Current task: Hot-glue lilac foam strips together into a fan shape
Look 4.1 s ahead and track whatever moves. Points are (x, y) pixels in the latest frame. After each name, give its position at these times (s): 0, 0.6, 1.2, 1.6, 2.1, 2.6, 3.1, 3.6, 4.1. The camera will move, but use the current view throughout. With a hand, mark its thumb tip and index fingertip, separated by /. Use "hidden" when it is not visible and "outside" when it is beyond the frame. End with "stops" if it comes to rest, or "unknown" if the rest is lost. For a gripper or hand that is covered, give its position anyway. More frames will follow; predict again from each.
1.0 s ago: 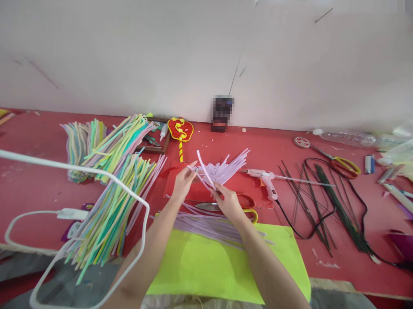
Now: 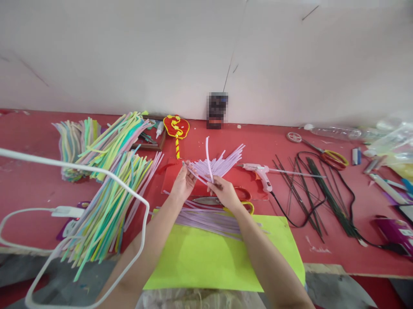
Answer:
left hand: (186, 163)/(189, 162) (187, 163)/(189, 167) (192, 164)/(196, 162) (200, 169)/(201, 164) (204, 172)/(207, 171) (196, 168)/(201, 163) (187, 163)/(192, 160) (182, 161)/(190, 159) (187, 161)/(190, 163)

